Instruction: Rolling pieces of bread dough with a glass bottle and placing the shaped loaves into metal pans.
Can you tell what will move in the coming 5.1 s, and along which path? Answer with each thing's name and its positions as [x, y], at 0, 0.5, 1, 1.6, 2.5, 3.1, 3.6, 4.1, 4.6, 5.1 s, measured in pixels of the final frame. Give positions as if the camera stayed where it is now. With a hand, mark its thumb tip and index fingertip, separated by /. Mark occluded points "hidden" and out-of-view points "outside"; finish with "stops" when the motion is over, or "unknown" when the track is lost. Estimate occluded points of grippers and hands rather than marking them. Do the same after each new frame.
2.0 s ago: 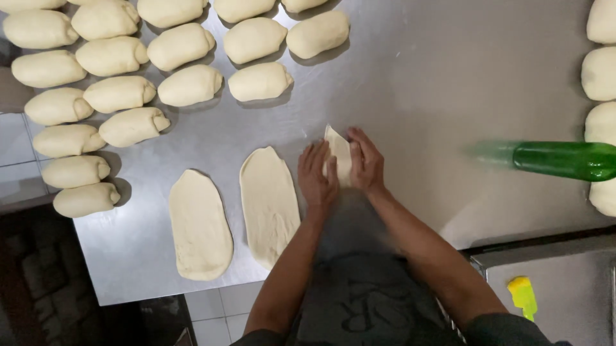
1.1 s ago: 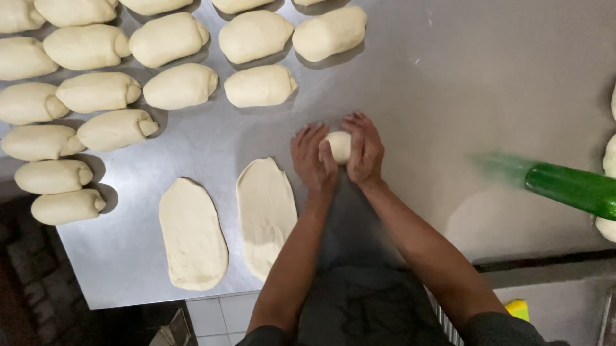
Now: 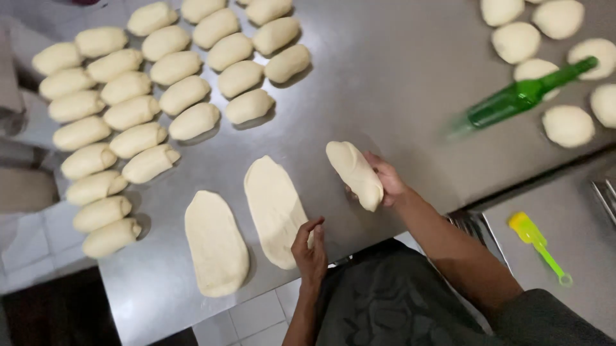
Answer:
dough piece shaped into a loaf: [354, 175] outside outside hidden hidden hidden hidden hidden hidden hidden
flat dough piece rolled into a loaf: [275, 211] [275, 211] [275, 211] [275, 211] [275, 200] [276, 195] [272, 184] [267, 175] [260, 158] [244, 164]
left hand: [319, 227]/[322, 220] [386, 208]/[385, 202] [398, 199]/[394, 194] [365, 213]/[361, 206] [285, 252]/[275, 244] [288, 229]/[273, 223] [254, 182]/[249, 172] [246, 167]/[247, 160] [237, 143]/[239, 139] [227, 211]/[236, 204]
right hand: [365, 156]/[341, 162] outside outside [507, 84]/[522, 70] [298, 246]/[290, 237] [293, 221]/[289, 216] [280, 170]/[275, 161] [269, 153]/[264, 149] [261, 129]/[255, 131] [252, 176]/[225, 155]

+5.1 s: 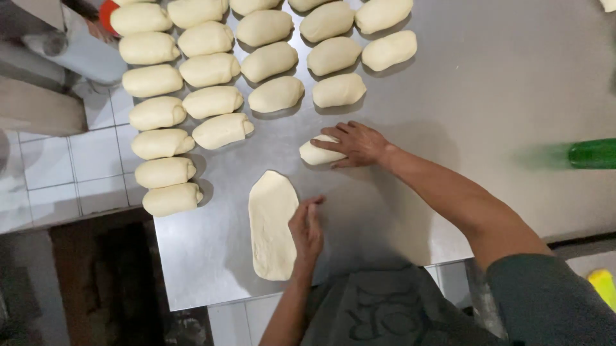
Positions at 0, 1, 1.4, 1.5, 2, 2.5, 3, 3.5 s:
flat dough piece rolled into a loaf: [321, 151] [561, 270] outside outside outside outside hidden hidden
left hand: [311, 204]/[319, 198] [547, 299]/[565, 258] outside outside outside outside unknown
right hand: [334, 169]/[312, 142] [555, 268]/[535, 234] outside outside outside outside unknown

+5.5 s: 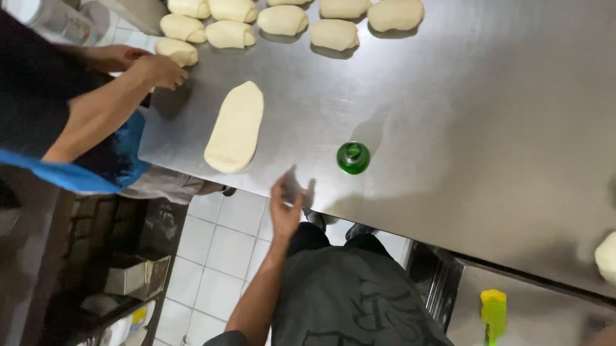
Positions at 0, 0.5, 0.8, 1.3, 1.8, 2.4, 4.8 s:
flat dough piece rolled into a loaf: [235, 128] [235, 128] [239, 129] [242, 113] [245, 110] [243, 96] outside
left hand: [304, 193]/[285, 174] [221, 188]/[199, 167] [217, 179]/[210, 155] [215, 114]/[220, 103] [224, 102]/[227, 91] [224, 67]/[231, 65] unknown
right hand: [584, 181]/[605, 172] [290, 220]/[287, 212] [217, 195]/[209, 178] [236, 122]/[239, 111] [239, 107]/[246, 97] [245, 64]/[248, 61] outside

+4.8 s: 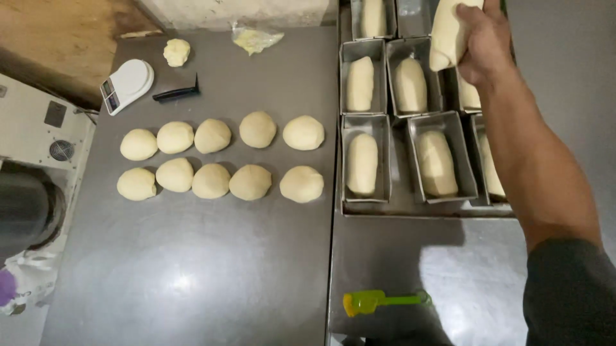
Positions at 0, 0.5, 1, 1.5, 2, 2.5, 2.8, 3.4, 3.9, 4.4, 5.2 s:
flat dough piece rolled into a loaf: [450, 32] [418, 34] hidden hidden hidden hidden hidden hidden hidden hidden hidden
round dough ball: [301, 184] [301, 184] [301, 184] [301, 184] [297, 203] outside outside outside outside outside outside
right hand: [464, 9]/outside [416, 6]/outside [370, 40]/[370, 38] [299, 193]/[288, 167] [297, 218]/[290, 187] outside outside outside outside outside outside

